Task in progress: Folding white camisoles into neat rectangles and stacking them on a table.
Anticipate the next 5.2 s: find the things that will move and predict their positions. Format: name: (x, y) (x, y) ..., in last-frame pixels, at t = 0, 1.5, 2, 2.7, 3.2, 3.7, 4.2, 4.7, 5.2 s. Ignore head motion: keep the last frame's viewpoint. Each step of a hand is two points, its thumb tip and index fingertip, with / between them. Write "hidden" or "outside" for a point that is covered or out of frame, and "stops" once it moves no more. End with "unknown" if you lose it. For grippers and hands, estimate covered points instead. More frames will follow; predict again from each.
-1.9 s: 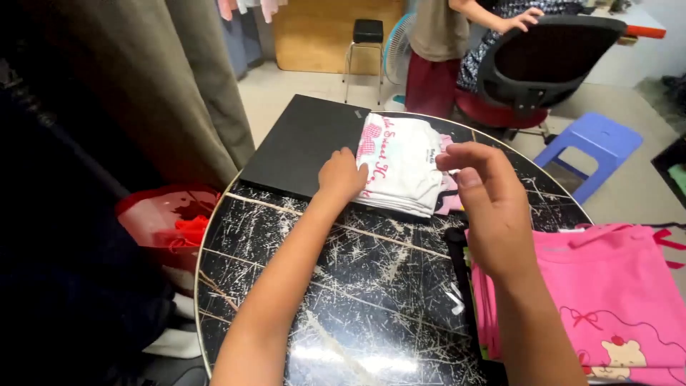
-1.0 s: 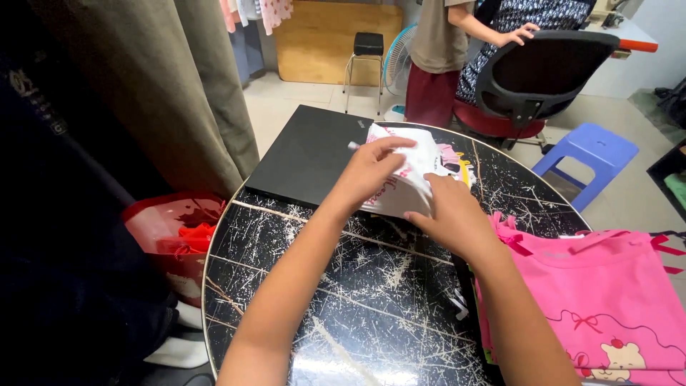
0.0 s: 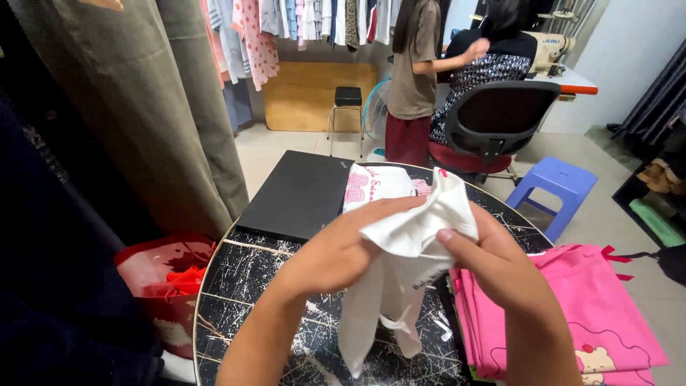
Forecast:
white camisole with pink print: (405, 257) (325, 338) (320, 343) (315, 345) (305, 342) (311, 337) (311, 336) (309, 341) (314, 342)
left hand: (388, 228)/(422, 202) (245, 294)/(253, 256) outside (278, 293)/(285, 289) (259, 270)/(268, 266) (260, 279)/(267, 278) (271, 289)/(269, 280) (307, 301)/(309, 291) (338, 300)/(345, 294)
right hand: (440, 233)/(429, 223) (363, 340)/(348, 328) (397, 369)/(398, 360) (377, 302)/(374, 287) (383, 277)/(387, 267) (421, 288)/(418, 288) (450, 279)/(449, 269) (438, 290)/(447, 289) (443, 290)/(442, 280)

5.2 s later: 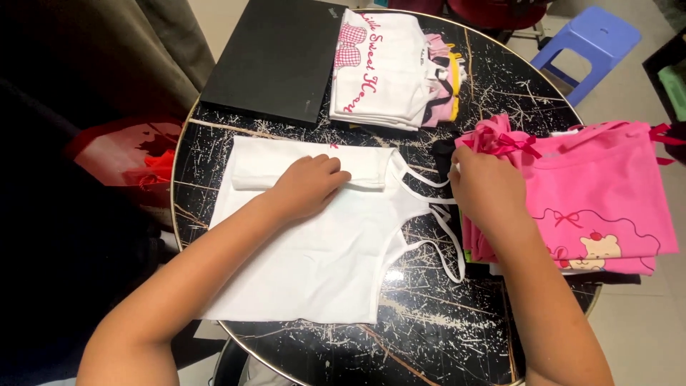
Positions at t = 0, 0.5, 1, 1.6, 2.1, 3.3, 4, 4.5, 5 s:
white camisole with pink print: (309, 231) (312, 247) (315, 248) (308, 250) (298, 261) (303, 240) (306, 223) (297, 235) (309, 197)
left hand: (334, 187)/(342, 181) (326, 238)/(336, 234) (322, 281)/(333, 266) (238, 262)/(236, 261) (228, 352)/(222, 330) (232, 194)/(222, 196) (243, 175)/(228, 158) (245, 245)/(240, 248) (299, 146)/(292, 115)
right hand: (458, 175)/(457, 163) (455, 181)/(454, 168) (443, 198)/(444, 179) (369, 285)/(362, 271) (352, 349)/(351, 324) (404, 210)/(415, 212) (405, 181)/(408, 167) (353, 236)/(349, 231) unknown

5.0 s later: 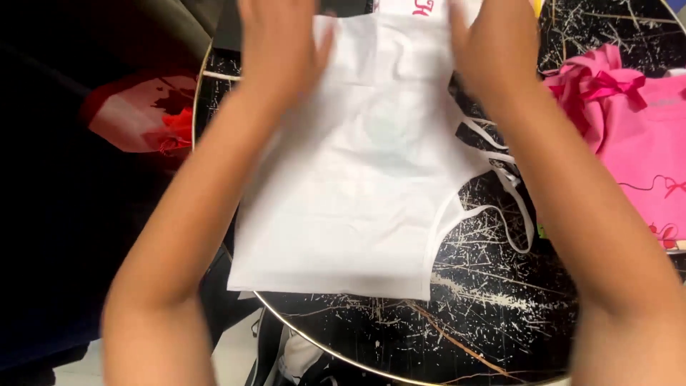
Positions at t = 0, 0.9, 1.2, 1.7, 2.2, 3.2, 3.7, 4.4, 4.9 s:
white camisole with pink print: (352, 161) (351, 176) (353, 176) (361, 136) (370, 134) (365, 158) (360, 145) (356, 145) (362, 151)
left hand: (337, 98)/(328, 54) (242, 312)/(292, 300) (263, 309)/(285, 294) (284, 165)/(298, 154) (283, 211)/(289, 203) (290, 179)/(296, 163) (327, 221)/(325, 175) (307, 148)/(299, 105) (287, 53)/(297, 53)

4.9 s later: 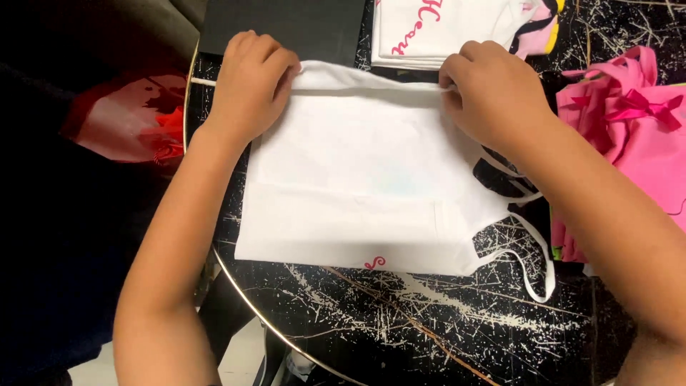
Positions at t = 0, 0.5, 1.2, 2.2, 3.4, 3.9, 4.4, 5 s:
white camisole with pink print: (367, 172) (361, 191) (357, 200) (354, 190) (328, 190) (327, 191) (330, 209) (294, 216)
left hand: (282, 68)/(293, 68) (275, 183)/(285, 180) (295, 205)/(286, 196) (311, 198)/(295, 138) (505, 256)/(531, 231) (513, 267)/(529, 253) (491, 304)/(495, 301) (228, 249)/(199, 234)
right hand: (455, 88)/(453, 84) (446, 180)/(442, 168) (417, 225)/(416, 201) (490, 226)/(497, 155) (547, 155)/(551, 154) (538, 153)/(534, 152) (534, 157)/(539, 136) (258, 152)/(235, 150)

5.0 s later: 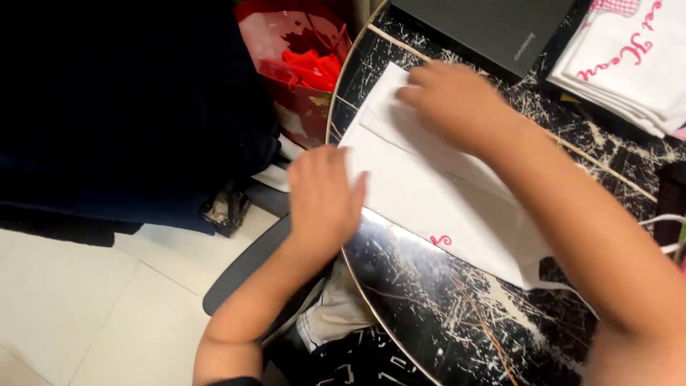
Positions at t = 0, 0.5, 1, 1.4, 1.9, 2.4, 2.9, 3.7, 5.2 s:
white camisole with pink print: (439, 182) (444, 170) (497, 180) (561, 196) (530, 200) (605, 213) outside outside outside
white camisole with pink print: (632, 59) (632, 59) (632, 59) (632, 59) (632, 59) (632, 59) (632, 59) (632, 59) (668, 14)
left hand: (371, 183)/(354, 159) (341, 174)/(332, 163) (406, 199)/(404, 189) (561, 262)/(571, 277) (509, 274)/(533, 263) (529, 221)/(553, 220) outside outside outside
right hand: (429, 113)/(409, 102) (404, 74)/(380, 80) (465, 78)/(461, 84) (603, 159)/(618, 158) (597, 184)/(579, 172) (635, 208)/(632, 205) outside outside (657, 101)/outside

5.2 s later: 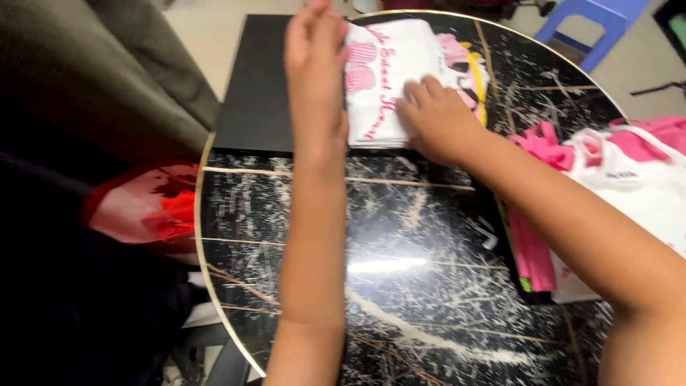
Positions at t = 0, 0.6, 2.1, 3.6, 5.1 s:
white camisole with pink print: (391, 81) (389, 78) (359, 298) (344, 245) (376, 277)
left hand: (335, 16)/outside (311, 20)/outside outside (299, 278)/(307, 261) (291, 291)/(292, 280)
right hand: (414, 142)/(410, 102) (402, 128)/(399, 116) (450, 307)/(439, 299) (409, 355)/(400, 349) (457, 305)/(454, 286)

